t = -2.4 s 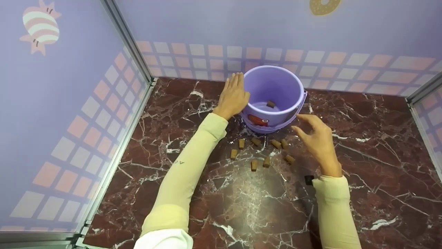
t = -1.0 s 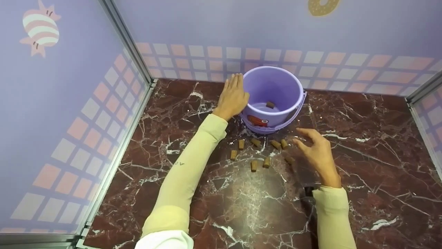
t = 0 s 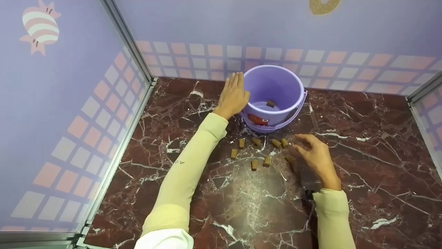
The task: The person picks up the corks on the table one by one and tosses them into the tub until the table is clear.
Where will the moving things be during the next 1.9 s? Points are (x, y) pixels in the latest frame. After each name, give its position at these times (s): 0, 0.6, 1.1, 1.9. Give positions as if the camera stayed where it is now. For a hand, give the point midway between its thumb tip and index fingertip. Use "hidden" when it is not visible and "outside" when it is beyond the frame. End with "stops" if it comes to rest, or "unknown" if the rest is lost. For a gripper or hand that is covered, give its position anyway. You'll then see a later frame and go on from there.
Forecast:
right hand: (293, 139) (291, 144) (292, 145) (291, 149)

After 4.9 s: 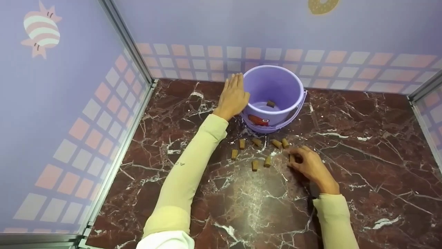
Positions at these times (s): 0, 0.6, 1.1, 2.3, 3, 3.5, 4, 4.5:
brown cork: (292, 158) (292, 158) (290, 158) (292, 155) (291, 151) (294, 146) (298, 140) (299, 134)
right hand: (286, 155) (287, 154) (286, 154) (289, 152) (289, 148) (291, 143) (296, 137) (297, 132)

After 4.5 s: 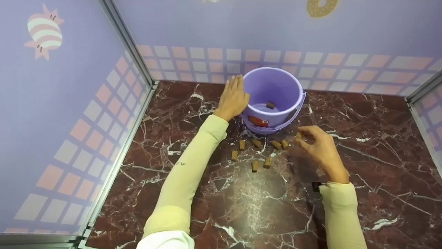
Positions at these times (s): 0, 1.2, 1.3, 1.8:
brown cork: (298, 136) (296, 119) (296, 118) (293, 112)
right hand: (296, 133) (293, 116) (293, 115) (290, 109)

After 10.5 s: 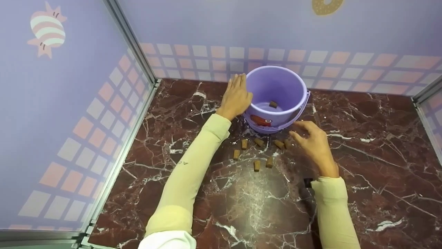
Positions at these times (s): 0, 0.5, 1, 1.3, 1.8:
right hand: (291, 126) (291, 128) (289, 131) (288, 133) (287, 137)

